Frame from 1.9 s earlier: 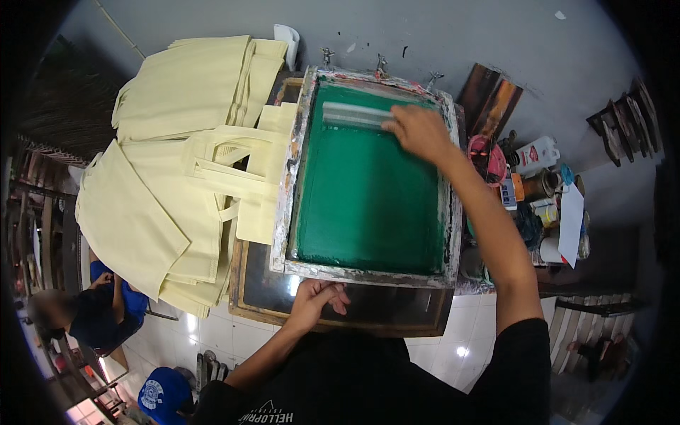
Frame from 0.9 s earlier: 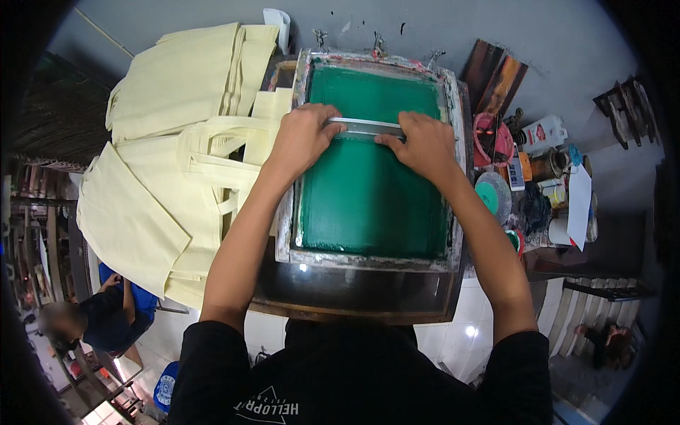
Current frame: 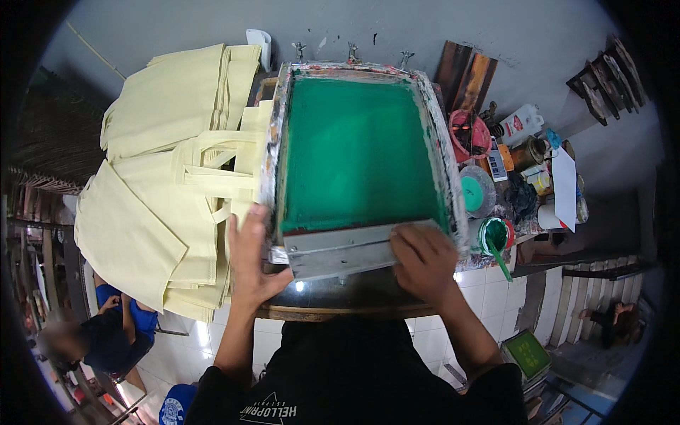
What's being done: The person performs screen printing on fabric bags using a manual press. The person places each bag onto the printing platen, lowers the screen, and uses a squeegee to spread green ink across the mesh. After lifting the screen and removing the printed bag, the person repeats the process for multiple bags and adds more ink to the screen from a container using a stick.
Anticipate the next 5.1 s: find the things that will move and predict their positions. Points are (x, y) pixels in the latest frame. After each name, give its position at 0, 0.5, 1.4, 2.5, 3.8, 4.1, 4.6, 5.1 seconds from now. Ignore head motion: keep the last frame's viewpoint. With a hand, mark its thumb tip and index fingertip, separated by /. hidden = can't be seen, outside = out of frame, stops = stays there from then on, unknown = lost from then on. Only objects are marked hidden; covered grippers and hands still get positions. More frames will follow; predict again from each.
metal squeegee: (359, 249) hidden hidden hidden (353, 239) (340, 155) (347, 78) (346, 113)
screen printing frame with green mesh: (361, 157) (366, 34) (366, 10) (354, 9) (358, 159) stops
pale yellow tote bag: (244, 170) (344, 167) (150, 215) hidden hidden hidden hidden hidden
pale yellow tote bag: hidden hidden (325, 175) (329, 172) (249, 172) stops
left hand: (300, 261)/(260, 217) (272, 184)/(252, 167) (360, 154)/(363, 139) (427, 155)/(409, 117) (344, 266)/(348, 272) (344, 271)/(348, 278) (342, 258)/(355, 256) (320, 113)/(315, 106)
right hand: (396, 246)/(395, 235) outside outside outside (374, 243)/(390, 238) (361, 162)/(380, 155) (358, 85)/(378, 79) (353, 122)/(381, 112)

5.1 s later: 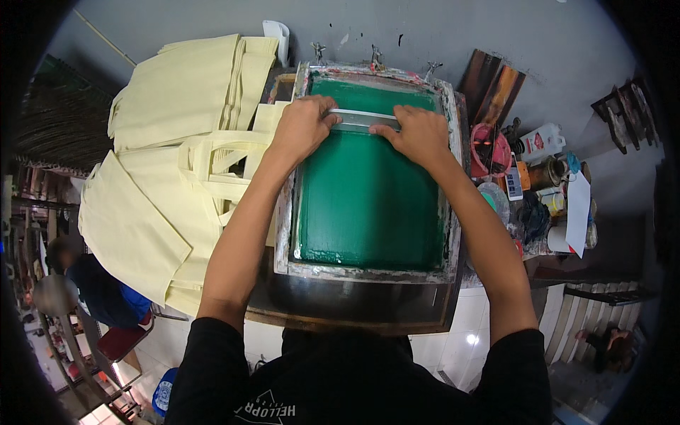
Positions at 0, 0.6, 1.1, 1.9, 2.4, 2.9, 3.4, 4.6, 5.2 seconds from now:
metal squeegee: (364, 119) (357, 243) (365, 260) hidden hidden hidden hidden hidden outside
screen printing frame with green mesh: (371, 173) (371, 173) (378, 171) (396, 28) (388, 17) (393, 21) (389, 17) (390, 21) (418, 41)
pale yellow tote bag: (258, 149) (258, 149) (258, 149) (304, 178) (177, 242) (177, 242) (177, 242) hidden hidden
pale yellow tote bag: hidden hidden hidden (437, 210) (366, 192) (363, 184) (358, 181) hidden (377, 177)
left hand: (337, 118)/(332, 109) (326, 247)/(324, 237) (309, 277)/(253, 230) (198, 166)/(190, 169) (366, 165)/(369, 141) (386, 153)/(388, 144) (399, 156)/(399, 149) unknown
right hand: (372, 130)/(402, 121) (369, 249)/(400, 242) (408, 270)/(409, 256) unknown

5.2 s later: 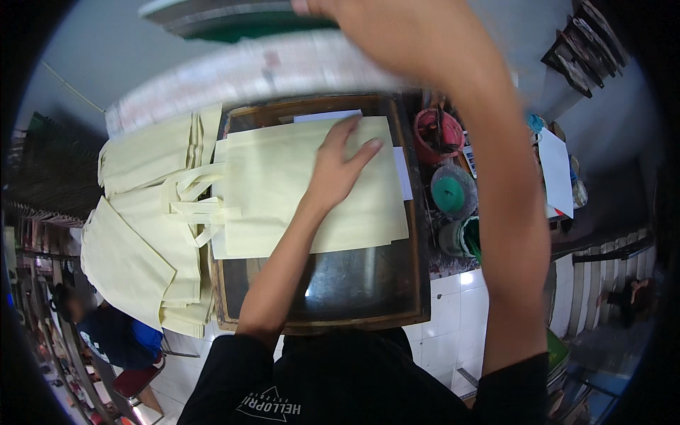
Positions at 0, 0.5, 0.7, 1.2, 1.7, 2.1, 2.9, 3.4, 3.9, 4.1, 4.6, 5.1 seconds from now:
metal squeegee: (255, 13) (302, 224) (306, 248) (293, 164) (291, 109) (290, 140) (313, 255) (259, 124) hidden hidden hidden hidden
screen printing frame with green mesh: (287, 58) (309, 181) (306, 180) (308, 186) (302, 182) (302, 182) (306, 181) (245, 165) (252, 56) (271, 46) (270, 48) (276, 47)
pale yellow tote bag: (313, 186) (214, 208) (214, 208) (214, 208) (214, 208) (214, 208) (214, 208) (214, 208) (288, 188) (215, 202) (135, 256) (135, 256)
pale yellow tote bag: hidden hidden hidden hidden hidden hidden hidden hidden hidden (322, 189) (282, 194) (306, 191)
left hand: (379, 144)/(359, 116) (315, 284)/(321, 291) (314, 284)/(319, 289) (315, 293)/(320, 293) (294, 235)/(301, 223) (267, 144)/(264, 140) (287, 280)/(257, 243) (216, 223)/(188, 200) (224, 207)/(209, 200) (132, 223)/(125, 219) (341, 168)/(318, 134) (387, 159)/(357, 124)
right hand: (305, 7)/(321, 6) (331, 231)/(332, 221) (338, 253)/(341, 242) (316, 164)/(322, 154) (301, 114)/(324, 100) (301, 148)/(330, 132) (337, 257)/(348, 253) (330, 128)/(342, 111) outside outside outside outside

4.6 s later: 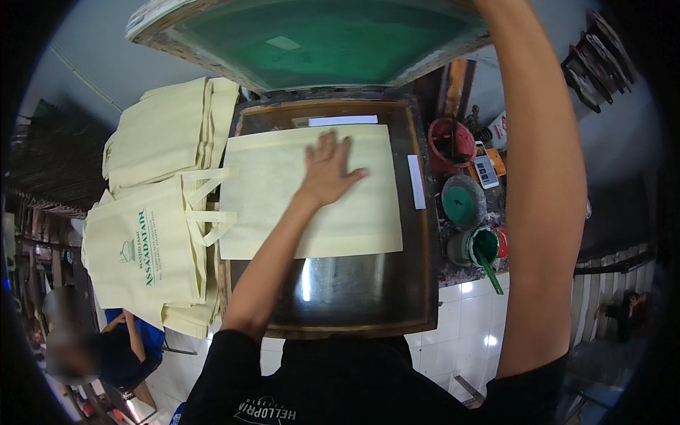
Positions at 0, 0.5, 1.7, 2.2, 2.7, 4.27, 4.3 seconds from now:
metal squeegee: hidden hidden (338, 238) (334, 262) (315, 109) (337, 259) (336, 259)
screen printing frame with green mesh: (319, 42) (325, 42) (334, 182) stops
pale yellow tote bag: (310, 192) (330, 191) (241, 199) stops
left hand: (366, 172)/(346, 135) (411, 167)/(384, 130) (331, 286)/(337, 290) (333, 288)/(335, 293) (317, 291)/(335, 288) (296, 280)/(276, 246) (294, 279)/(270, 243)
right hand: outside outside (354, 243)/(354, 234) (358, 267)/(359, 261) (339, 109)/(344, 103) (355, 268)/(362, 260) (357, 269)/(362, 261)

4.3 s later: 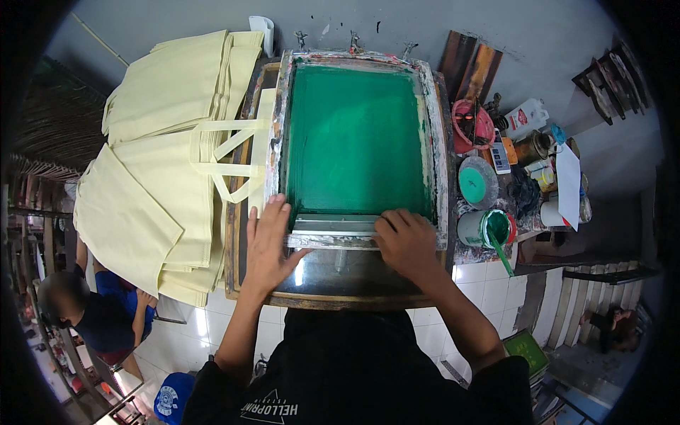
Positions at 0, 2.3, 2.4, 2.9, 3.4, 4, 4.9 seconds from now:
metal squeegee: (356, 224) hidden hidden hidden hidden hidden (368, 94)
screen printing frame with green mesh: (357, 147) hidden hidden outside (366, 0) (364, 3) (355, 119)
pale yellow tote bag: (127, 218) (122, 211) (119, 212) (263, 207) (336, 170) (345, 157) (247, 141)
left hand: (307, 244)/(288, 203) (155, 277)/(142, 254) (152, 276)/(141, 254) (307, 210)/(292, 173) (415, 155)/(398, 114) (428, 146)/(402, 104) (365, 199)/(367, 177)

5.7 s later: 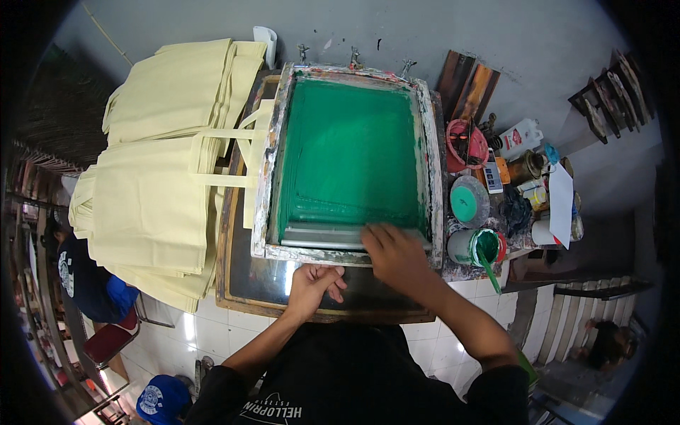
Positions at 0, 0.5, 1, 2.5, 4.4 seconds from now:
metal squeegee: (348, 237) (339, 91) (338, 104) (383, 0) hidden
screen printing frame with green mesh: (350, 163) (345, 167) (344, 164) (347, 57) (386, 15)
pale yellow tote bag: (251, 165) (251, 165) (251, 165) (337, 171) (75, 243)
left hand: (339, 270)/(342, 276) (326, 269)/(342, 268) (318, 106)/(315, 93) (270, 183)/(239, 164) (208, 161)/(197, 141)
right hand: (372, 245)/(366, 233) (360, 97)/(369, 93) (347, 114)/(376, 111) (441, 16)/(460, 23) outside

